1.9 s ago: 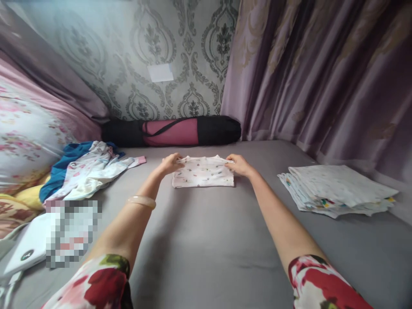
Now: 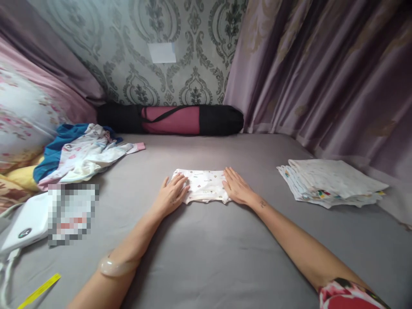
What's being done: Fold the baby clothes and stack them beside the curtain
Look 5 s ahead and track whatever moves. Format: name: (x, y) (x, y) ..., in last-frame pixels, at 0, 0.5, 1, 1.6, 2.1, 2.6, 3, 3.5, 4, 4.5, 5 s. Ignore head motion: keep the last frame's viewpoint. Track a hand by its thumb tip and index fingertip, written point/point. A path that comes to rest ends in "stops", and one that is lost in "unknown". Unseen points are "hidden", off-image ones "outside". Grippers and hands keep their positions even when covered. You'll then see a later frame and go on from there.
left hand: (187, 187)/(190, 179) (181, 184)/(185, 176) (168, 178)/(173, 173) (167, 178)/(171, 173) (164, 176)/(167, 172) (165, 174)/(168, 172) (190, 180)/(193, 172) (204, 183)/(205, 174) (196, 182)/(195, 175) (185, 182)/(183, 173) (179, 182)/(172, 185)
right hand: (223, 182)/(224, 171) (203, 183)/(200, 172) (193, 184)/(191, 175) (177, 182)/(179, 172) (170, 183)/(174, 171) (170, 181)/(173, 171) (210, 180)/(209, 169) (207, 184)/(205, 173) (213, 183)/(213, 172) (221, 183)/(222, 173) (235, 181)/(239, 188)

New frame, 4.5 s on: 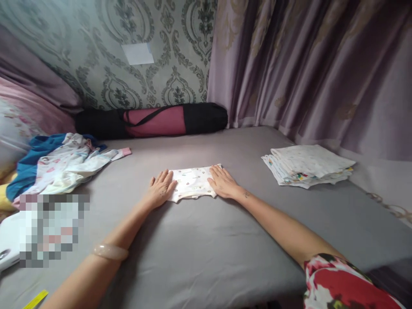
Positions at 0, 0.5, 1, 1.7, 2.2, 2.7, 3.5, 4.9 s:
white dotted baby garment: (193, 183) (197, 184) (209, 184) (308, 156) (340, 150) (337, 151) (331, 150) (260, 150)
left hand: (174, 182)/(172, 173) (168, 182)/(162, 186) (169, 182)/(163, 185) (237, 143)/(229, 145) (302, 139)/(298, 143) (299, 152)/(292, 155) (290, 156)/(285, 159) (150, 188)/(153, 188)
right hand: (209, 179)/(210, 169) (224, 174)/(228, 181) (222, 179)/(224, 183) (296, 153)/(295, 157) (355, 142)/(355, 145) (358, 139)/(359, 139) (354, 145)/(354, 144) (215, 181)/(211, 174)

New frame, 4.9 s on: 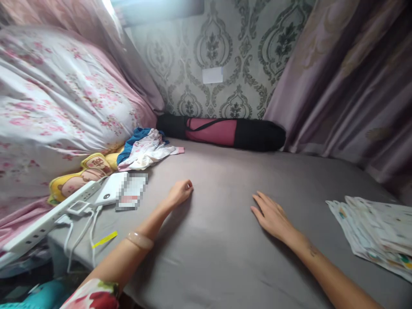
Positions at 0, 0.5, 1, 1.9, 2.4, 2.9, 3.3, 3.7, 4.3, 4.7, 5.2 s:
white baby shirt with blue trim: (156, 154) (149, 156) (153, 154) (190, 169) (220, 181) (245, 192) (238, 197) (238, 199) (238, 191) stops
left hand: (191, 188)/(193, 189) (151, 170)/(150, 170) (146, 161)/(148, 155) (207, 165)/(211, 164) (227, 167)/(233, 164) (242, 175)/(244, 174) (245, 181)/(245, 179) (244, 181)/(242, 183) (227, 176)/(226, 176) (229, 185)/(229, 183) (225, 172)/(223, 175)
right hand: (254, 207)/(251, 197) (227, 204)/(227, 194) (227, 204)/(227, 194) (228, 197)/(234, 182) (230, 189)/(233, 176) (265, 188)/(255, 183) (262, 186)/(256, 182) (243, 181)/(242, 180) (258, 173)/(260, 177) stops

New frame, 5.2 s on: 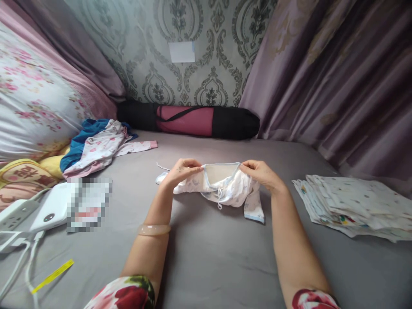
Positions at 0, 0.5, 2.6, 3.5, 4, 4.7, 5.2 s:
white baby shirt with blue trim: (218, 185) (218, 172) (217, 163) (216, 155) (211, 231) (210, 234) (209, 204)
left hand: (205, 168)/(203, 170) (197, 141)/(196, 142) (200, 123)/(194, 123) (192, 113)/(190, 118) (104, 146)/(103, 135) (191, 181)/(186, 186) (193, 164)/(190, 167)
right hand: (239, 166)/(239, 170) (245, 152)/(244, 154) (267, 134)/(259, 134) (256, 119)/(254, 125) (341, 160)/(315, 148) (231, 185)/(233, 189) (227, 170)/(230, 171)

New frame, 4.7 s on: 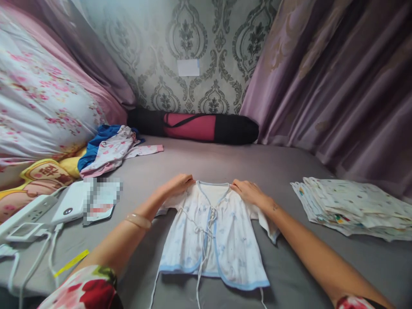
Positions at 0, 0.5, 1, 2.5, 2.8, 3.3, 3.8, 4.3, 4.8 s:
white baby shirt with blue trim: (212, 232) (211, 204) (210, 187) stops
left hand: (195, 181)/(190, 187) (197, 166)/(193, 169) (198, 156)/(195, 159) (216, 183)/(217, 178) (221, 181)/(221, 177) (222, 186)/(224, 181) (221, 187)/(224, 181) (217, 181)/(221, 175) (173, 170)/(173, 165)
right hand: (232, 186)/(234, 190) (228, 173)/(231, 173) (225, 160)/(225, 161) (257, 186)/(257, 187) (257, 186)/(258, 186) (259, 176)/(261, 169) (267, 173)/(264, 166) (233, 169)/(234, 164) (245, 169)/(249, 165)

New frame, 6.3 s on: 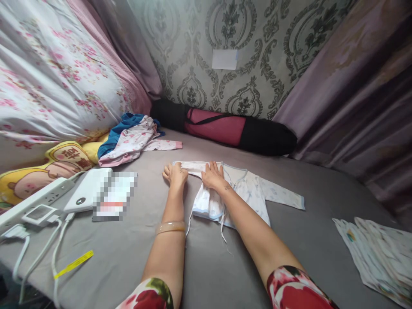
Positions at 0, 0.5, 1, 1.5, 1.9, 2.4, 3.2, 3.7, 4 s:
left hand: (180, 170)/(180, 164) (177, 169)/(174, 168) (177, 163)/(177, 161) (177, 163)/(172, 159) (184, 158)/(182, 155) (226, 191)/(226, 195) (223, 201)/(222, 205) (232, 204)/(231, 207) (236, 218)/(239, 217)
right hand: (203, 172)/(206, 164) (203, 164)/(199, 163) (205, 162)/(202, 160) (192, 169)/(196, 161) (217, 165)/(214, 161) (232, 214)/(232, 206) (238, 201)/(241, 199) (235, 194)/(239, 193) (233, 195)/(235, 194)

